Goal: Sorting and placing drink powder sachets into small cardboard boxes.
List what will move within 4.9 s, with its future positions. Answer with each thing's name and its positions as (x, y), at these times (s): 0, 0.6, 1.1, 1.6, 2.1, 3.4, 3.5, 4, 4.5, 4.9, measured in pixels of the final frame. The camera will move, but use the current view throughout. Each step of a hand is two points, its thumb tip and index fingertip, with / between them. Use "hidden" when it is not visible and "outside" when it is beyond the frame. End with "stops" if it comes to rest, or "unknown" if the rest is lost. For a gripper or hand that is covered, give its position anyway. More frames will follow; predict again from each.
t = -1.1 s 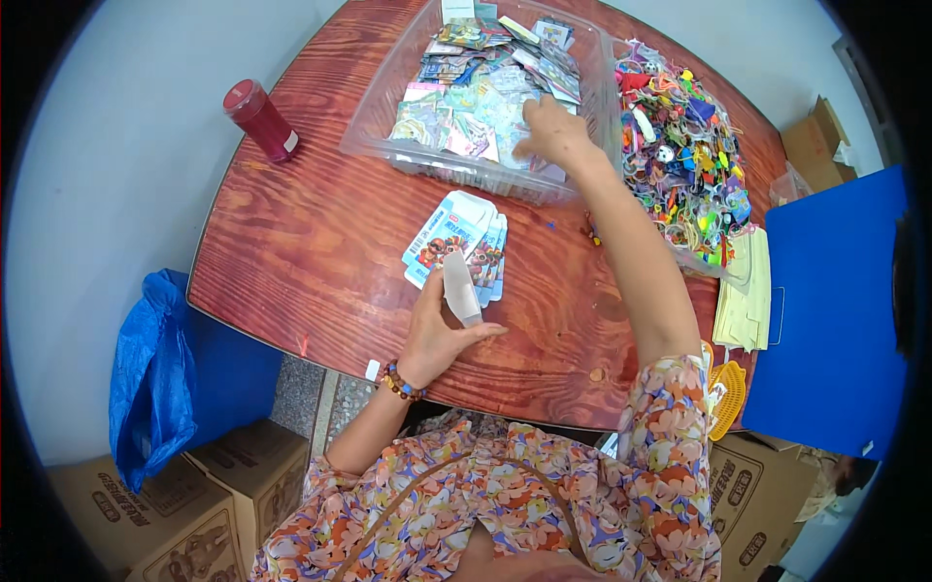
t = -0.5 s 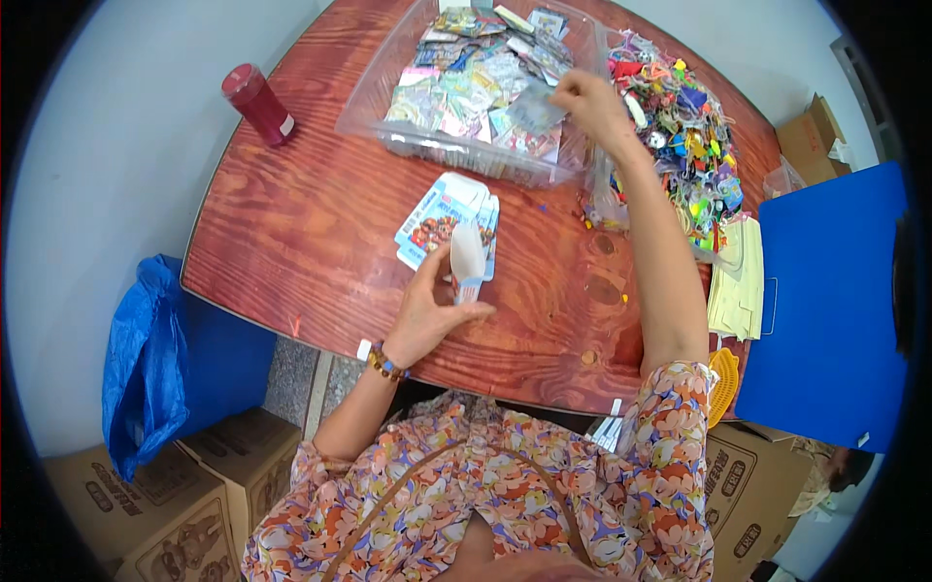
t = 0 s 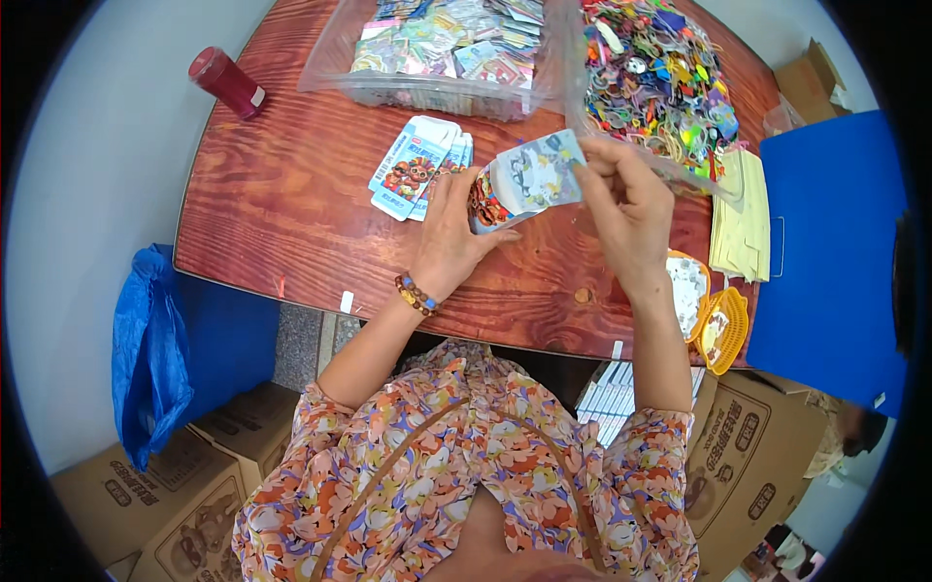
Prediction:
small blue cartoon-printed box: (495, 201) (524, 208) (537, 197) (551, 193) (550, 201) (566, 225) (561, 229) (589, 266) (604, 279) (610, 282)
beige cord loop trinket: hidden hidden hidden hidden (671, 129) hidden hidden (597, 229) stops
left hand: (513, 236)/(480, 168) (523, 247)/(507, 177) (535, 236)/(519, 164) (545, 229)/(535, 160) (542, 237)/(530, 168) (557, 261)/(556, 195) (554, 264)/(556, 200) (578, 299)/(583, 234) (584, 309)/(601, 244) (588, 310)/(605, 247)
right hand: (581, 168)/(581, 141) (651, 134)/(648, 125) (624, 125)/(622, 118) (597, 156)/(600, 158) (691, 125)/(692, 130) (603, 234)/(595, 220) (616, 244)/(607, 231) (671, 291)/(678, 290) (690, 290)/(689, 286) (690, 288)/(690, 289)

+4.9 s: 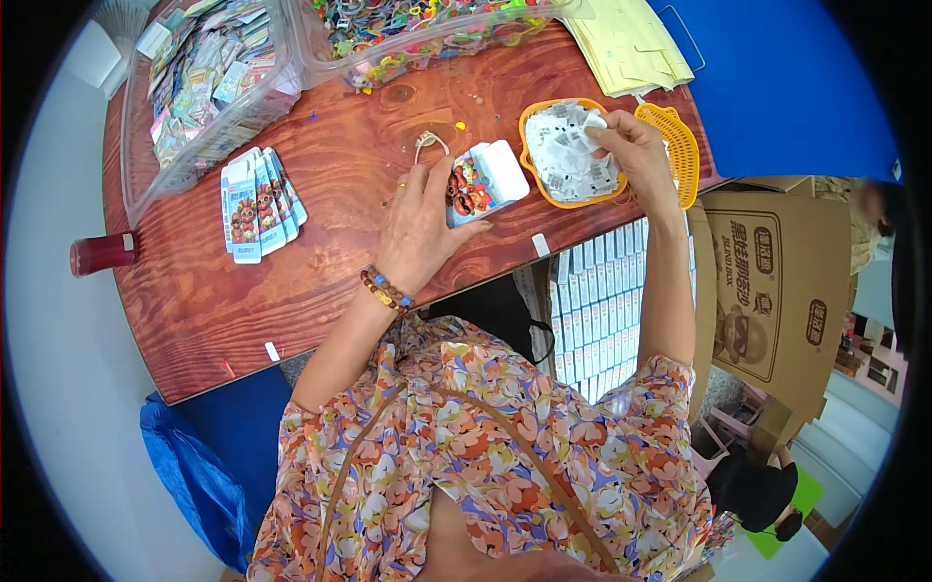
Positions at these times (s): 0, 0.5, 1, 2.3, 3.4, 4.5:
small blue cartoon-printed box: (482, 185) (480, 175) (457, 177) (417, 161) (411, 219) (416, 243)
left hand: (479, 226)/(450, 155) (481, 217)/(448, 150) (468, 216)/(427, 153) (443, 194)/(385, 154) (397, 222)/(387, 191) (405, 235)/(392, 199)
right hand: (586, 134)/(588, 136) (508, 176)/(506, 163) (654, 147)/(661, 148) (443, 193)/(463, 147) (430, 173)/(417, 167) (435, 219)/(415, 193)

